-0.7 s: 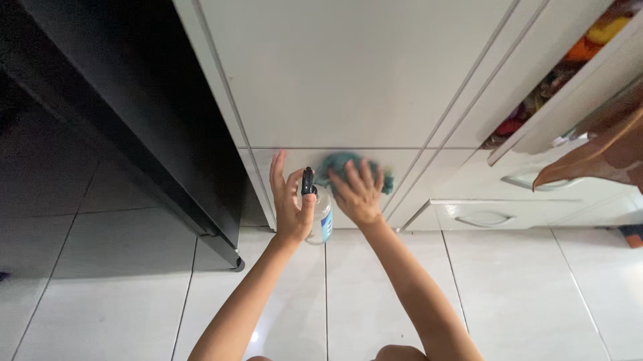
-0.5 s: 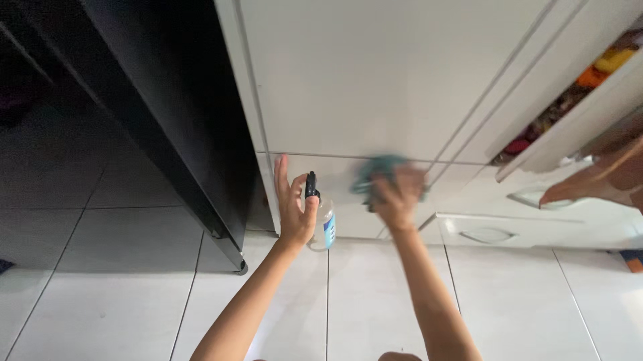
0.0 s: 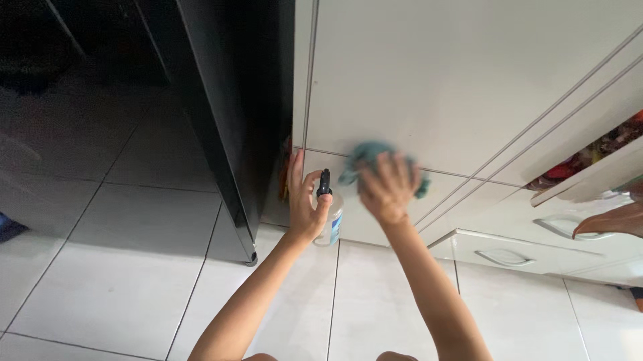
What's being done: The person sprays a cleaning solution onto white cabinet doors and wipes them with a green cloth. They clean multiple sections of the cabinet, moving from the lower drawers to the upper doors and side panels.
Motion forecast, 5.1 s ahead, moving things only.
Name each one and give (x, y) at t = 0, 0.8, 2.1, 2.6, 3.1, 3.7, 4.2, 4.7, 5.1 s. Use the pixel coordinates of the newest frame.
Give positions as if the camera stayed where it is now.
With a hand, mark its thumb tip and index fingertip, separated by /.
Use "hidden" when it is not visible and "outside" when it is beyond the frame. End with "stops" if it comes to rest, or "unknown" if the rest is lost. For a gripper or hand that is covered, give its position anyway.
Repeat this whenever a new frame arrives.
clear spray bottle with black nozzle: (329, 213) (321, 213) (304, 219) (303, 230) (300, 232) (306, 235) (314, 231) (308, 233) (317, 231)
green cloth: (382, 167) (365, 174) (365, 175) (346, 211) (356, 190) (341, 234) (398, 235) (345, 222) (387, 175)
left hand: (328, 197)/(327, 176) (318, 197)/(319, 173) (303, 203)/(301, 180) (298, 215)/(294, 195) (297, 218)/(293, 200) (307, 224)/(300, 206) (316, 222)/(311, 206) (308, 224)/(302, 207) (319, 222)/(313, 205)
right hand: (365, 177)/(362, 165) (346, 186)/(338, 178) (350, 183)/(337, 175) (330, 223)/(322, 218) (345, 201)/(333, 194) (332, 248)/(319, 239) (392, 254)/(379, 245) (336, 237)/(325, 227) (375, 186)/(363, 174)

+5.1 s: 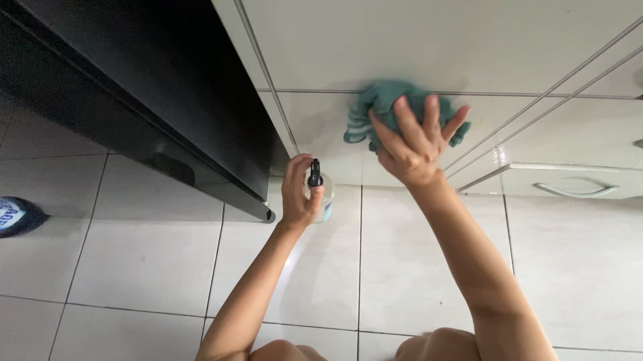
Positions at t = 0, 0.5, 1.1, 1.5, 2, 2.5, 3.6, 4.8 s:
clear spray bottle with black nozzle: (320, 194) (324, 195) (337, 189) (339, 191) (354, 195) (360, 195) (358, 203) (353, 229)
green cloth: (402, 115) (373, 178) (441, 111) (394, 173) (413, 128) (476, 128) (414, 175) (395, 201)
left hand: (321, 186)/(313, 161) (325, 188)/(320, 162) (338, 185)/(335, 156) (342, 184)/(337, 157) (358, 187)/(353, 157) (363, 187)/(360, 162) (361, 194)/(357, 171) (361, 207)/(359, 184)
right hand: (388, 130)/(370, 118) (364, 198)/(350, 186) (425, 123)/(415, 111) (387, 190)/(371, 180) (399, 138)/(399, 119) (452, 135)/(498, 122) (395, 185)/(390, 178) (394, 200)/(373, 173)

